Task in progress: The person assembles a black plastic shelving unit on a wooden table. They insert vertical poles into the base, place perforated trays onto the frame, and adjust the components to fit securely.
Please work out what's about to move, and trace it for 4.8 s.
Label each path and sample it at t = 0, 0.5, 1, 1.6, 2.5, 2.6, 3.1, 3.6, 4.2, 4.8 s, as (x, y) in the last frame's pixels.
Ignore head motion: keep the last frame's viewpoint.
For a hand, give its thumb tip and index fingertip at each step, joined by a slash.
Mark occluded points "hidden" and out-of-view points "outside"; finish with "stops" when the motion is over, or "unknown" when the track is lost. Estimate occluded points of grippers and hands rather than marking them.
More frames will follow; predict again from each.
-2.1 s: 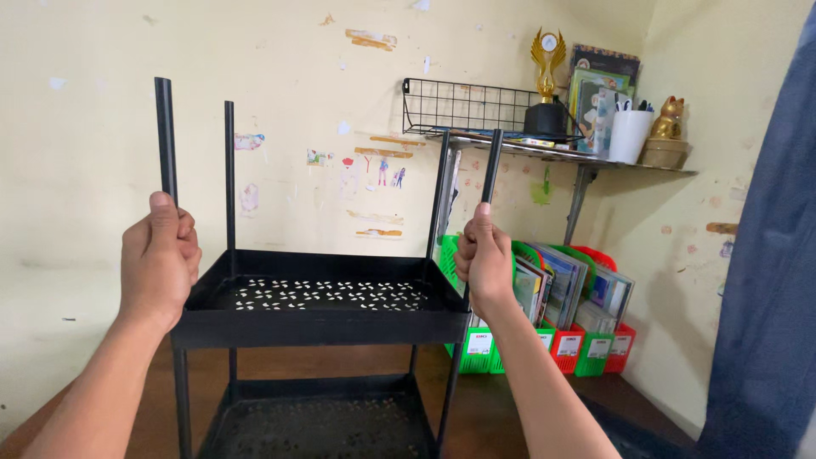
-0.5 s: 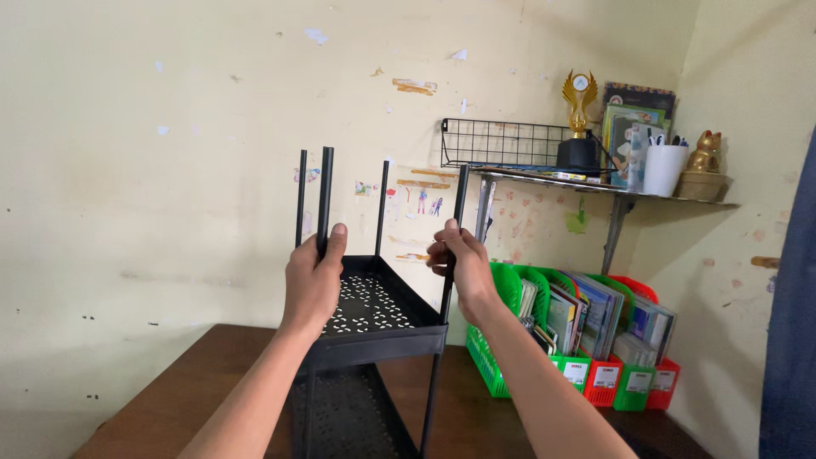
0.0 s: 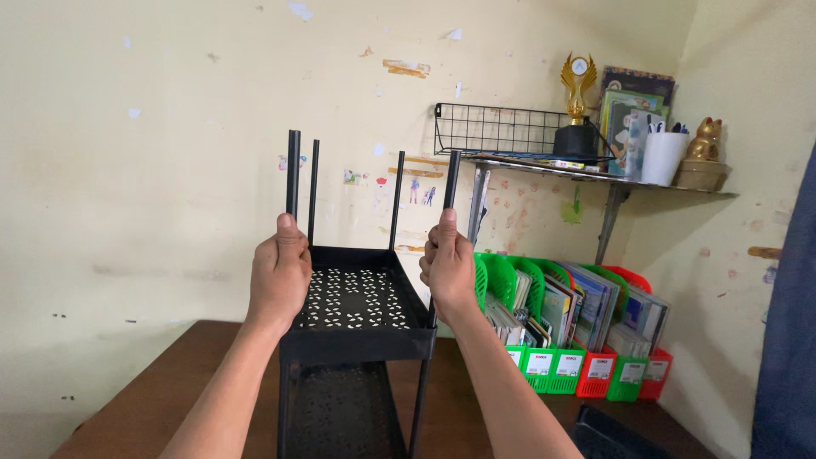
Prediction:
black wheeled shelving unit: (357, 319) (362, 313) (379, 329) (357, 316) (366, 308) (371, 303) (317, 300) stops
black perforated tray: (625, 440) (625, 440) (625, 440) (625, 440) (625, 440) (625, 440) (625, 440) (625, 440) outside outside
left hand: (284, 216)/(300, 266) (292, 223)/(270, 206) (324, 231)/(336, 237) (273, 233)/(271, 271) (265, 261)/(247, 258) (286, 292)/(251, 262) outside/(581, 422) outside/(628, 456) outside outside
right hand: (453, 210)/(442, 252) (437, 219)/(411, 240) (474, 232)/(490, 217) (493, 234)/(485, 255) (483, 249)/(480, 269) (484, 266)/(486, 278) (600, 425)/(607, 394) outside outside outside

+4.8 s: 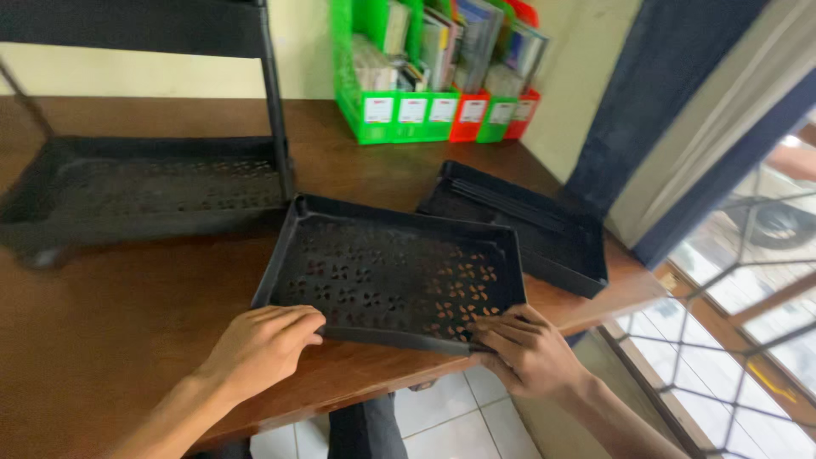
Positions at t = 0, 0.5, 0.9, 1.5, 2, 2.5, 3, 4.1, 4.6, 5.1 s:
black perforated tray: (393, 277) (237, 315) (152, 320) (89, 308) (124, 303) (120, 317) stops
black pole: (507, 212) (507, 212) (507, 212) (507, 212) (507, 212) (507, 212) (507, 212) (497, 215) (483, 200) (313, 211)
left hand: (311, 336)/(315, 324) (171, 401)/(179, 374) (99, 408)/(97, 381) (67, 321)/(52, 301) (115, 333)/(87, 306) (223, 283)/(216, 245) (432, 231)/(430, 206) (447, 238)/(449, 216) (416, 209)/(424, 203) (253, 234)/(254, 217)
right hand: (478, 361)/(479, 341) (355, 366)/(356, 342) (283, 356)/(287, 333) (198, 299)/(215, 289) (206, 304)/(206, 273) (260, 272)/(261, 253) (483, 236)/(487, 224) (517, 249)/(516, 238) (514, 219)/(512, 212) (368, 218)/(364, 205)

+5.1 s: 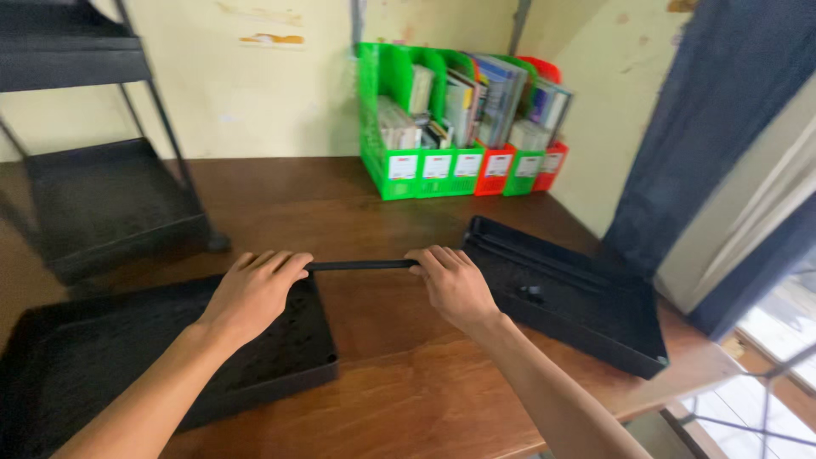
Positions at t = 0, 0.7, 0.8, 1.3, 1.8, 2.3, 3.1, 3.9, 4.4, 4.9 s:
black pole: (361, 265) (70, 341) (53, 348) (126, 315) stops
black pole: (542, 264) (542, 264) (542, 264) (542, 264) (542, 264) (542, 264) (555, 289) (545, 271) (431, 240) (294, 264)
left hand: (299, 277)/(302, 260) (70, 325)/(75, 319) (78, 334)/(69, 328) (140, 335)/(144, 287) (168, 332)/(139, 293) (295, 274)/(293, 264) (512, 284)/(512, 275) (495, 265)/(488, 257) (376, 243)/(370, 231) (210, 257)/(202, 289)
right hand: (417, 270)/(413, 256) (253, 299)/(261, 297) (238, 313)/(238, 292) (267, 302)/(254, 285) (260, 305)/(255, 278) (346, 267)/(344, 250) (603, 322)/(597, 302) (606, 311)/(599, 283) (504, 255)/(497, 240) (380, 252)/(384, 249)

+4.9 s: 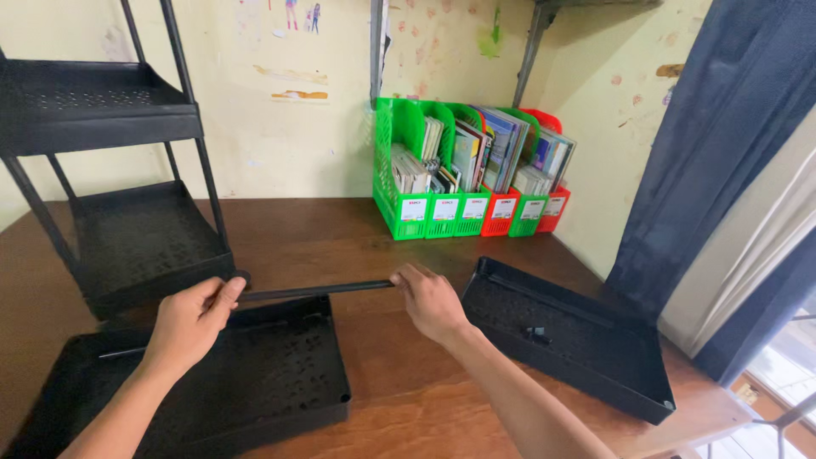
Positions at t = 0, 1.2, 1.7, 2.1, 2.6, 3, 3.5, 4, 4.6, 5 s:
black pole: (315, 291) (189, 344) (202, 330) (193, 352) stops
black pole: (551, 300) (551, 300) (551, 300) (551, 300) (551, 300) (551, 300) (564, 314) (561, 305) (367, 283) (199, 328)
left hand: (239, 285)/(228, 315) (122, 361)/(128, 344) (145, 373)/(144, 354) (217, 324)/(214, 313) (456, 310)/(454, 294) (521, 318)/(518, 300) (515, 320)/(516, 287) (512, 299)/(504, 289) (315, 290)/(309, 285) (134, 354)/(119, 338)
right hand: (395, 279)/(399, 277) (288, 332)/(288, 320) (288, 332)/(283, 314) (323, 301)/(328, 294) (515, 310)/(518, 301) (612, 344)/(612, 332) (606, 353)/(613, 329) (610, 329)/(613, 322) (447, 266)/(449, 287) (305, 305)/(310, 296)

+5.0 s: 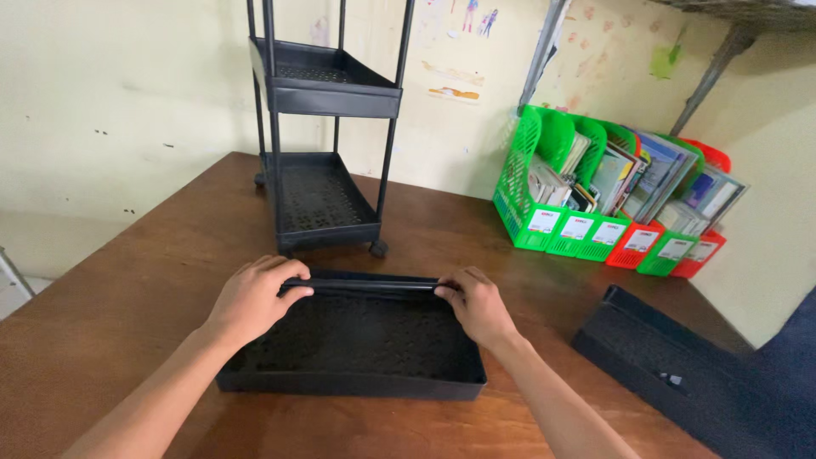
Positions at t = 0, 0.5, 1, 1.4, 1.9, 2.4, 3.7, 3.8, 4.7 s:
black pole: (370, 286) (346, 305) (356, 305) (351, 335) stops
black pole: (696, 372) (696, 372) (696, 372) (696, 372) (696, 372) (696, 372) (559, 302) (516, 292) (340, 315)
left hand: (311, 292)/(302, 276) (280, 318)/(285, 301) (296, 306)/(300, 283) (435, 313)/(432, 282) (620, 372)/(617, 338) (635, 378)/(629, 355) (512, 298)/(521, 287) (461, 291)/(475, 278) (313, 360)/(304, 308)
right hand: (442, 292)/(446, 285) (410, 317)/(405, 305) (414, 307)/(416, 297) (481, 320)/(486, 299) (661, 386)/(668, 373) (730, 429)/(734, 412) (612, 325)/(607, 306) (573, 312)/(565, 292) (375, 344)/(385, 315)

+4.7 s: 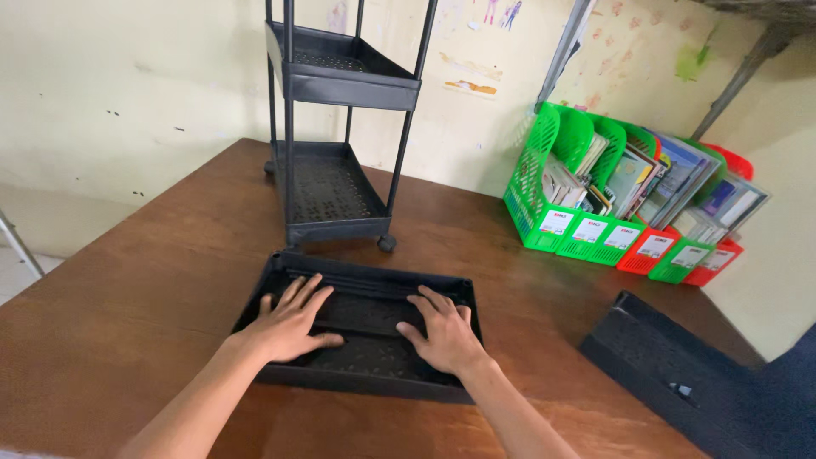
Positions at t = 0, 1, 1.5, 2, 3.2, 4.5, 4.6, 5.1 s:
black pole: (365, 293) (380, 302) stops
small black connector caps: (682, 390) (682, 390) (682, 390) (694, 407) (680, 376) hidden hidden hidden
left hand: (338, 337)/(328, 284) (331, 325)/(333, 297) (358, 304)/(353, 291) (633, 371)/(636, 358) (690, 379)/(699, 366) (387, 326)/(372, 267) (389, 326)/(371, 269) (384, 321)/(372, 287)
right hand: (401, 323)/(412, 294) (422, 326)/(426, 314) (463, 301)/(461, 298) (694, 401)/(690, 392) (702, 393)/(708, 380) (391, 326)/(409, 274) (390, 323)/(410, 272) (387, 328)/(397, 291)

